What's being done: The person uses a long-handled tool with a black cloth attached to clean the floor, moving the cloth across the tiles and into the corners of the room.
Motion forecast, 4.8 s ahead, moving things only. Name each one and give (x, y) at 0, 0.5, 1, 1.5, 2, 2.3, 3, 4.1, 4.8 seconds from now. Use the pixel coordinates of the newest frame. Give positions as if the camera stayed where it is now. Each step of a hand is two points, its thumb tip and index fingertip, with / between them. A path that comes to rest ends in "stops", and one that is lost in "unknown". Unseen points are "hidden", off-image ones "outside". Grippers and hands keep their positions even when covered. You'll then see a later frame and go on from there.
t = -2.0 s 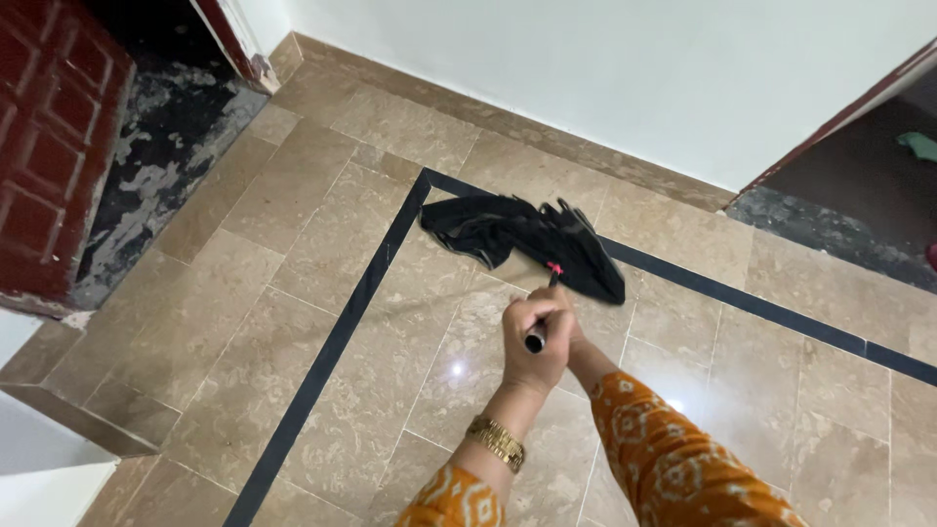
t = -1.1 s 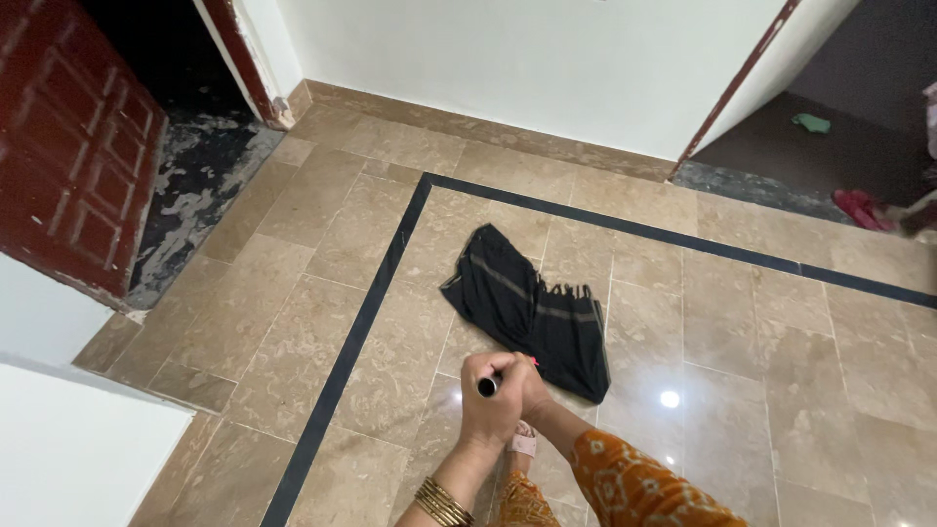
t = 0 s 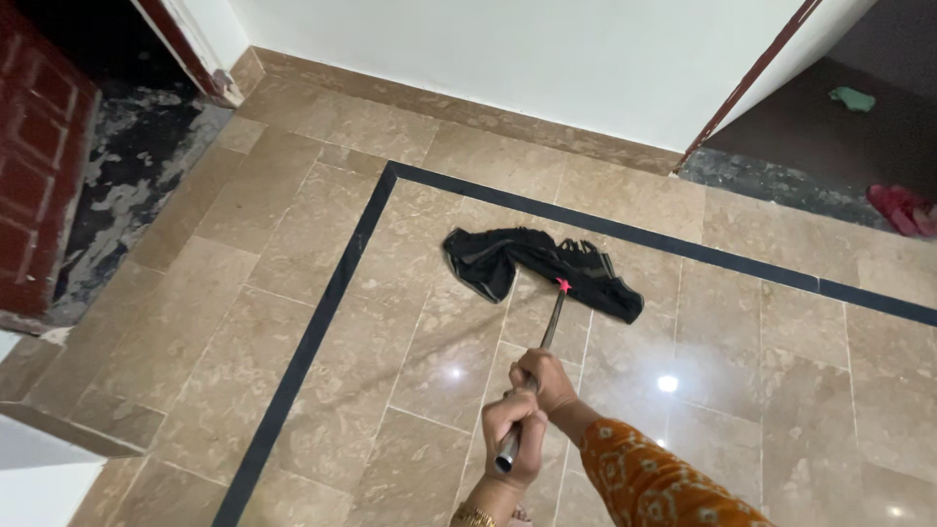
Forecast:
long-handled mop with black cloth: (564, 285) (595, 274) (558, 403) outside (564, 493) (616, 422) (681, 358) outside outside
left hand: (538, 414)/(525, 430) (609, 365)/(596, 387) (526, 499)/(512, 519) outside outside outside (696, 502)/(674, 522) outside outside
right hand: (515, 375)/(521, 377) (554, 340)/(572, 347) (491, 452)/(508, 451) outside outside (544, 499)/(553, 498) (618, 435)/(630, 433) outside outside

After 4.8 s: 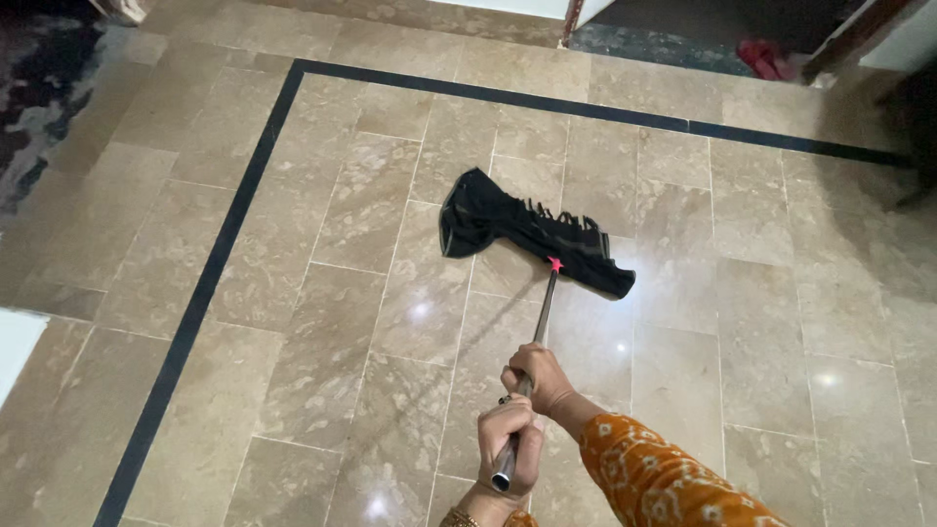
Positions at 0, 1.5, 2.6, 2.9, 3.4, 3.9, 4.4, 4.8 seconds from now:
long-handled mop with black cloth: (555, 265) (560, 454) (586, 436) (626, 379) (662, 303) (677, 450) outside outside
left hand: (533, 426)/(517, 441) outside outside outside (724, 479)/(705, 494) outside outside outside
right hand: (510, 379)/(520, 381) (518, 479)/(535, 489) outside/(549, 524) (578, 481)/(592, 481) (633, 408)/(642, 409) (609, 507)/(622, 511) outside outside

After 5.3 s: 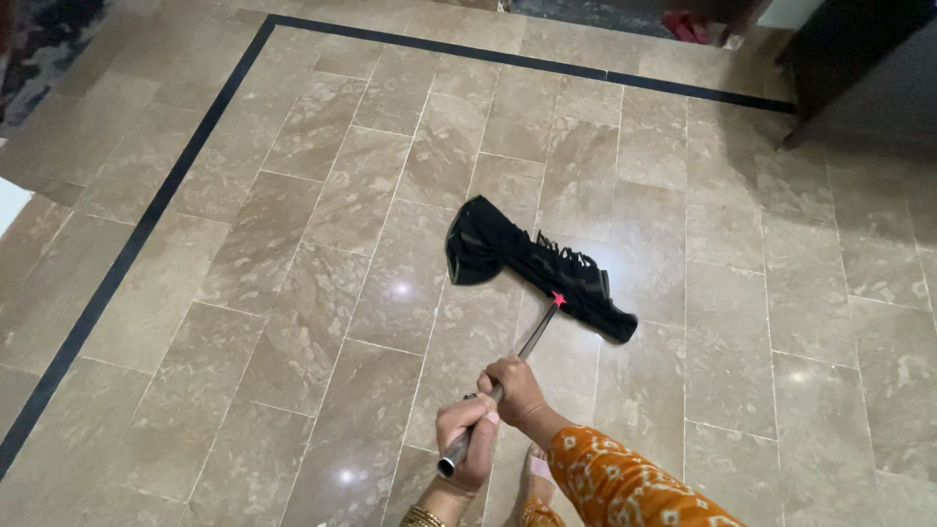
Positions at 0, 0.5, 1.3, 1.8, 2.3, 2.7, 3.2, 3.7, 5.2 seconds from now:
long-handled mop with black cloth: (558, 300) (620, 206) (619, 358) outside (685, 444) (730, 354) (774, 316) (749, 428) outside
left hand: (492, 415)/(485, 430) (630, 301)/(614, 320) (617, 456)/(605, 479) outside outside (713, 466)/(693, 484) (790, 413)/(771, 434) outside outside
right hand: (483, 389)/(492, 386) (581, 297)/(590, 301) (566, 413)/(578, 418) (545, 523)/(554, 515) (586, 513)/(597, 514) (644, 416)/(655, 421) (697, 378)/(712, 388) (655, 480)/(676, 487) outside

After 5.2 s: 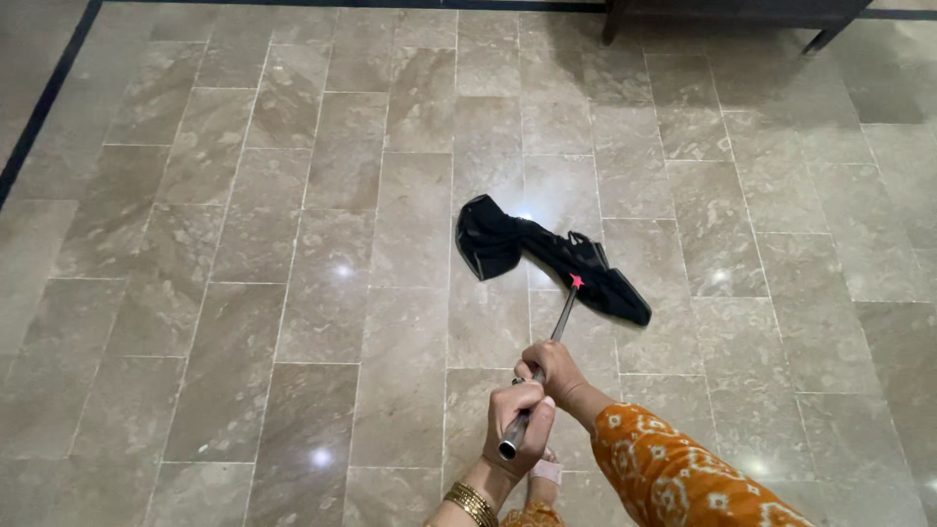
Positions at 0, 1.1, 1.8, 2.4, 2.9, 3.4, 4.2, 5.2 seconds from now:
long-handled mop with black cloth: (577, 281) (660, 342) outside (723, 523) (728, 408) (733, 302) outside outside
left hand: (548, 402)/(530, 420) (666, 440)/(651, 464) outside outside outside outside/(891, 510) outside outside
right hand: (522, 374)/(533, 373) (589, 402)/(614, 404) outside outside (728, 486)/(724, 480) (725, 385)/(714, 375) outside outside

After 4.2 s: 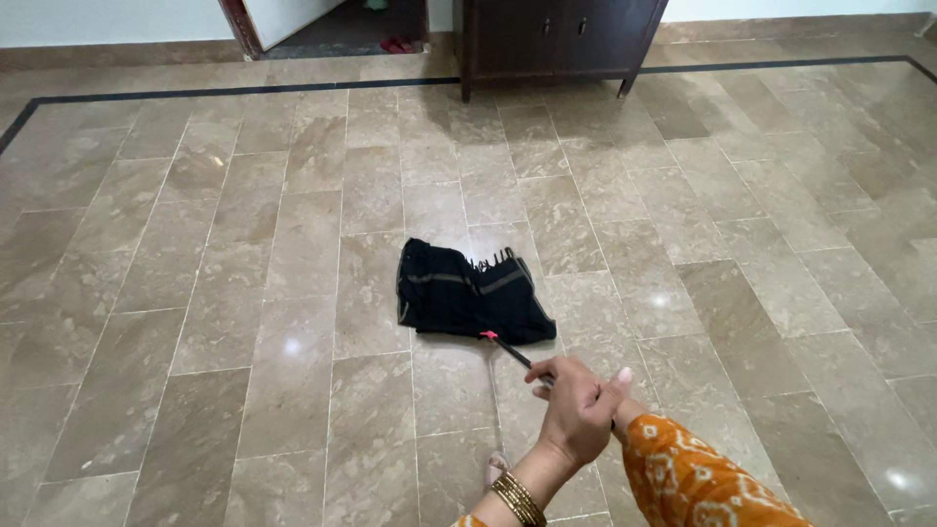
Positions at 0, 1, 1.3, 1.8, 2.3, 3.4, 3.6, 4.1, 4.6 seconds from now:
long-handled mop with black cloth: (489, 334) (510, 390) (531, 390) (492, 425) (414, 372) (296, 298) (325, 309) (409, 362) (373, 345)
left hand: (627, 376)/(601, 416) (620, 456)/(618, 451) (665, 457)/(638, 453) (626, 453)/(622, 449) (534, 383)/(532, 382) (395, 328)/(398, 338) (408, 320)/(418, 337) (452, 346)/(470, 359) (429, 339)/(435, 349)
right hand: (550, 385)/(536, 374) (643, 500)/(636, 508) outside outside/(718, 514) (620, 404)/(588, 402) (447, 348)/(442, 354) (461, 338)/(454, 341) (528, 361)/(509, 365) (486, 358)/(489, 359)

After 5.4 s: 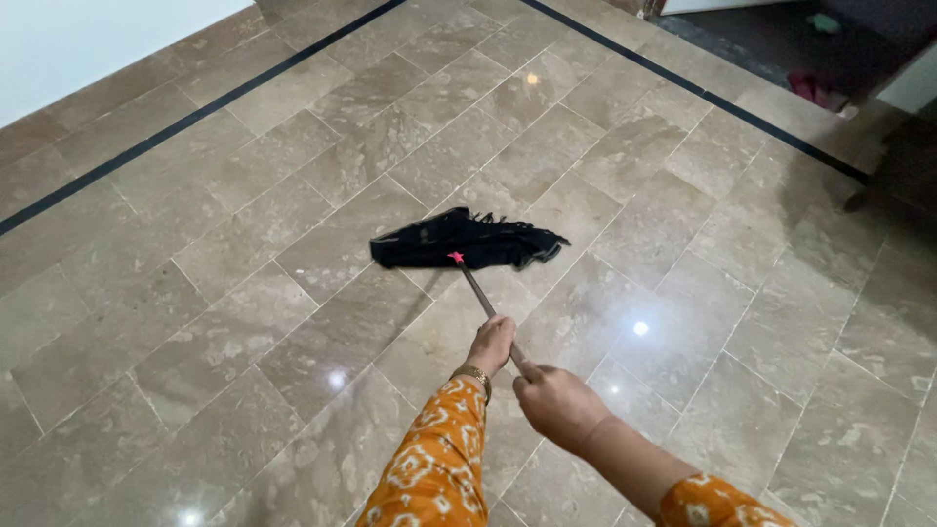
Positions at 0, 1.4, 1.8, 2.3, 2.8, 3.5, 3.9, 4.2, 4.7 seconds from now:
long-handled mop with black cloth: (457, 258) (471, 449) (449, 377) (398, 295) (356, 251) (373, 132) (379, 113) (369, 112) (308, 172)
left hand: (508, 321)/(510, 332) (539, 425)/(553, 451) (528, 419)/(536, 435) (446, 341)/(491, 333) (433, 288)/(448, 321) (419, 175)/(425, 205) (424, 122)/(417, 153) (403, 121)/(402, 154) (346, 190)/(348, 223)
right hand: (532, 402)/(531, 396) outside outside (466, 387)/(469, 379) (445, 260)/(420, 297) (434, 197)/(414, 218) (418, 184)/(417, 173) (388, 179)/(397, 172) (348, 238)/(346, 230)

